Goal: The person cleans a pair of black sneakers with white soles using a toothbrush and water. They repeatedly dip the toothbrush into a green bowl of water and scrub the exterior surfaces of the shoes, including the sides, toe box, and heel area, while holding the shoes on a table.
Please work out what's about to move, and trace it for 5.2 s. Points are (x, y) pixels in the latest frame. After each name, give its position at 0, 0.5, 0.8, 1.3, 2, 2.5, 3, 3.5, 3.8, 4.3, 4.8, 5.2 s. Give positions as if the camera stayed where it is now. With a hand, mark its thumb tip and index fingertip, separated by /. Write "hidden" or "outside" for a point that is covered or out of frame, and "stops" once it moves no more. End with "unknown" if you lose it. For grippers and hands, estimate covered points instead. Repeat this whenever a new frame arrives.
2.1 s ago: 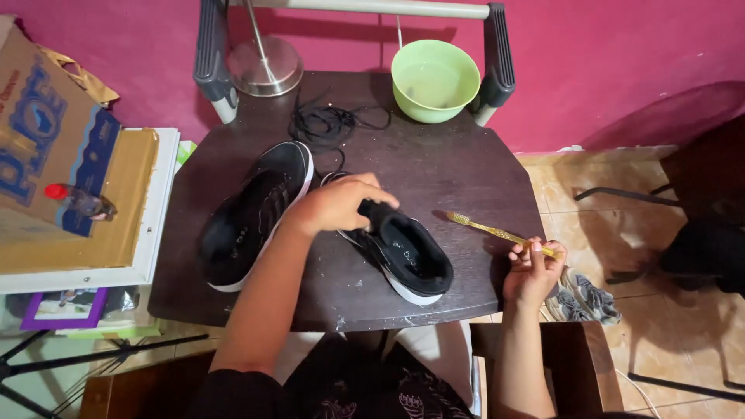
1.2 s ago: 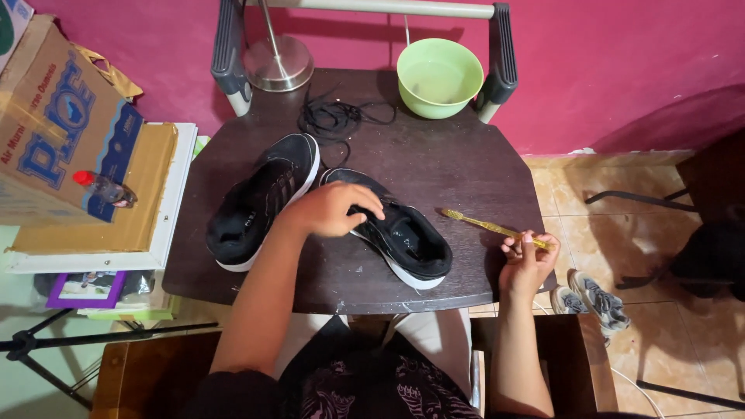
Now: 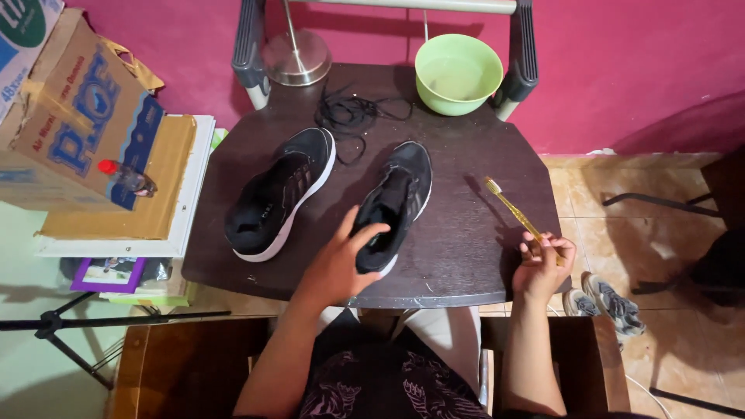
yellow toothbrush: (521, 218) (528, 220) (548, 214) (523, 257) (360, 233) (350, 243) (327, 253) (325, 261) (356, 226) (354, 262) (481, 213) (589, 177)
black sneaker with white sole: (393, 206) (429, 197) (429, 197) (429, 197) (429, 197) (429, 197) (429, 197) (429, 197) (429, 197) (429, 197) (438, 191) (484, 199)
black sneaker with white sole: (281, 193) (281, 193) (281, 187) (335, 217) (334, 216) (330, 215) (328, 215) (332, 215) (332, 217) (335, 216) (305, 212) (315, 202)
left hand: (379, 279)/(390, 227) (365, 246)/(355, 208) (275, 249)/(265, 215) (294, 236)/(278, 219) (243, 231)/(281, 215) (238, 238)/(282, 217) (232, 239)/(279, 215) (239, 236)/(276, 215) (239, 232)/(282, 214) (270, 230)/(285, 215) (260, 239)/(246, 238) (278, 234)/(260, 226)
right hand: (547, 238)/(556, 243) (552, 240)/(561, 246) (572, 246)/(568, 251) (507, 302)/(504, 285) (379, 272)/(365, 250) (379, 276)/(360, 257) (362, 286)/(338, 270) (360, 289)/(338, 275) (383, 259)/(362, 241) (368, 289)/(365, 267) (444, 255)/(466, 230) (564, 210)/(575, 229)

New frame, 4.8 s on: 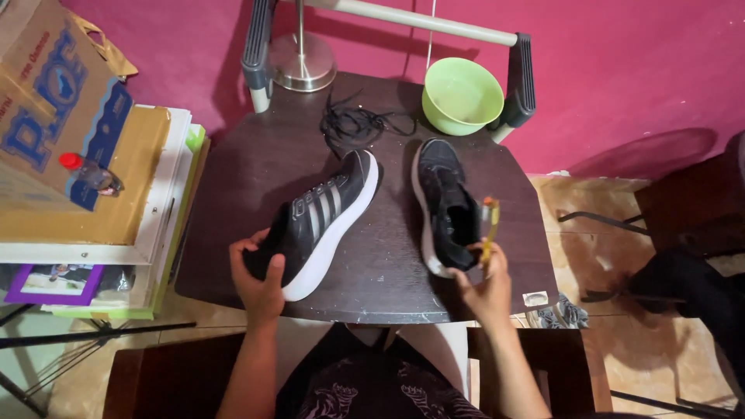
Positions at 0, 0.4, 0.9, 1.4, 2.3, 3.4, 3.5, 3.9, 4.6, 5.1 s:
yellow toothbrush: (488, 233) (592, 206) (486, 104) (479, 105) (478, 82) (480, 76) (478, 78) (490, 78) (510, 107) (496, 116)
black sneaker with white sole: (447, 209) (490, 219) stops
black sneaker with white sole: (319, 226) (328, 215) stops
left hand: (277, 255)/(258, 253) (296, 250)/(273, 240) (297, 249)/(275, 237) stops
right hand: (451, 272)/(473, 248) (569, 235)/(578, 251) (495, 103)/(505, 111) (485, 105)/(502, 106) (485, 65)/(490, 74) (497, 67)/(490, 53) (490, 66)/(485, 66) (494, 65)/(499, 72) (537, 130)/(535, 124) (518, 133)/(519, 127)

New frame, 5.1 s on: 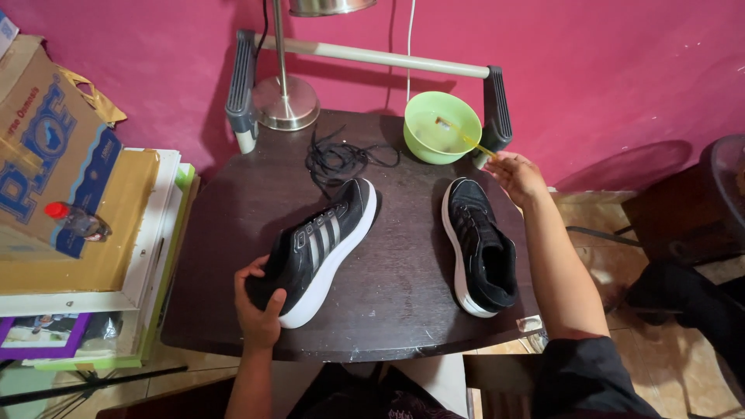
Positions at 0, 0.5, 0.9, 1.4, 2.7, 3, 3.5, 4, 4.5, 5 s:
yellow toothbrush: (475, 144) (489, 133) (477, 142) (478, 143) (472, 196) (341, 309) (371, 271) (339, 296) (343, 284) (343, 281)
black sneaker with white sole: (315, 250) (316, 250) (316, 251) (315, 250) (341, 251) (343, 254) (344, 255) stops
left hand: (281, 289)/(264, 277) (283, 290)/(265, 277) (283, 289)/(265, 276) (284, 290)/(257, 269) (337, 323)/(267, 254) (336, 314)/(271, 249) (346, 329)/(277, 252) (348, 327)/(278, 254) (348, 329)/(277, 259) (346, 328)/(273, 258)
right hand: (498, 159)/(498, 154) (508, 153)/(507, 147) (506, 157)/(501, 153) (504, 159)/(502, 154) (486, 230)/(466, 221) (373, 335)/(352, 314) (405, 305)/(384, 286) (386, 320)/(354, 308) (389, 310)/(358, 299) (389, 308)/(361, 295)

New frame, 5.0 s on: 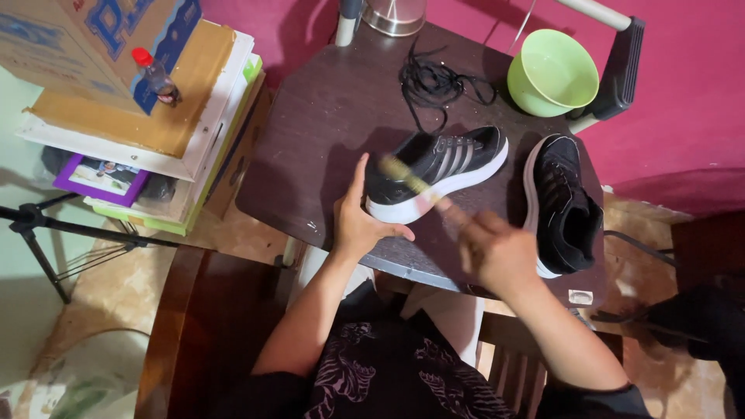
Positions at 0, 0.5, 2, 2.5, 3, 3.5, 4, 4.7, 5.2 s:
yellow toothbrush: (426, 193) (446, 193) (448, 189) (436, 204) (441, 205) (436, 195) (430, 203) (478, 175) (476, 188)
left hand: (416, 239)/(362, 151) (415, 236)/(362, 150) (408, 218)/(356, 146) (410, 215)/(358, 144) (408, 214)/(355, 145) (405, 218)/(360, 146) (402, 219)/(360, 145) (405, 214)/(357, 141) (404, 208)/(356, 138)
right hand: (465, 232)/(442, 211) (473, 223)/(457, 211) (471, 226)/(462, 224) (465, 242)/(449, 226) (472, 240)/(456, 224) (460, 232)/(445, 212) (456, 239)/(441, 224) (482, 223)/(467, 210) (491, 227)/(479, 214)

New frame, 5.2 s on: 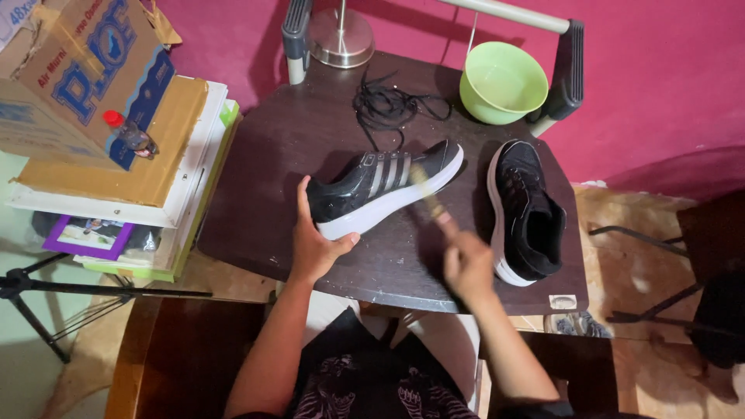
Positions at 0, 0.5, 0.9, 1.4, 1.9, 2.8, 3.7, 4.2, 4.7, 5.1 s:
yellow toothbrush: (433, 205) (456, 194) (394, 232) (405, 227) (419, 214) (420, 212) (474, 202) (372, 240) (398, 223) (476, 232)
black sneaker with white sole: (382, 189) (384, 191) (383, 188) (382, 188) (385, 193) (391, 201) (388, 196) (384, 193) (383, 188) (385, 224)
left hand: (359, 235)/(304, 173) (361, 239)/(309, 176) (361, 238)/(308, 176) (360, 237)/(306, 174) (359, 242)/(309, 175) (358, 250)/(316, 180) (356, 243)/(308, 175) (361, 237)/(305, 173) (358, 230)/(301, 170) (337, 243)/(316, 181)
right hand: (453, 242)/(439, 231) (467, 240)/(461, 212) (424, 271)/(409, 254) (433, 266)/(417, 246) (443, 258)/(426, 233) (434, 257)/(422, 233) (481, 252)/(479, 223) (412, 267)/(393, 260) (433, 255)/(422, 256) (511, 261)/(495, 245)

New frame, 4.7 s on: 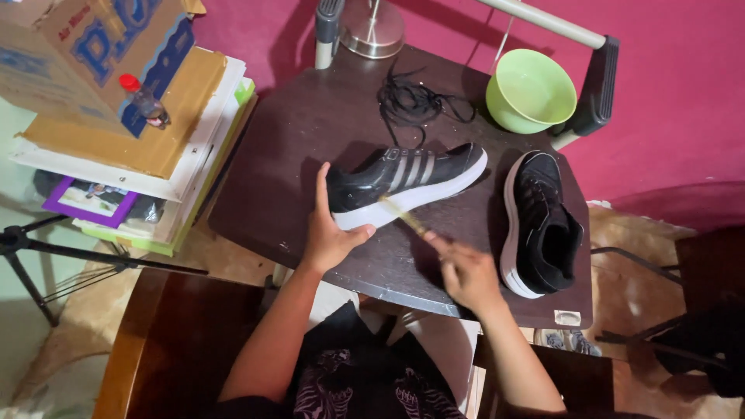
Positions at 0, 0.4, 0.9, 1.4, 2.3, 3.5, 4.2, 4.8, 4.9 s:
yellow toothbrush: (413, 223) (494, 241) (472, 263) (457, 255) (420, 249) (497, 240) (470, 253) (464, 247) (421, 268)
black sneaker with white sole: (404, 186) (402, 223) (403, 229) (405, 226) (404, 214) (406, 218) (391, 236) (404, 236) (405, 235)
left hand: (375, 226)/(322, 159) (352, 237)/(336, 172) (351, 237)/(347, 181) (357, 243)/(349, 177) (355, 244)/(338, 187) (354, 236)/(324, 178) (345, 281)/(308, 222) (362, 287)/(336, 249) (362, 283)/(339, 247)
right hand: (445, 259)/(434, 259) (527, 274)/(513, 256) (523, 295)/(502, 286) (510, 285)/(477, 271) (447, 291)/(430, 274) (501, 293)/(502, 260) (481, 311)/(478, 274) (470, 302)/(474, 270) (438, 323)/(432, 300)

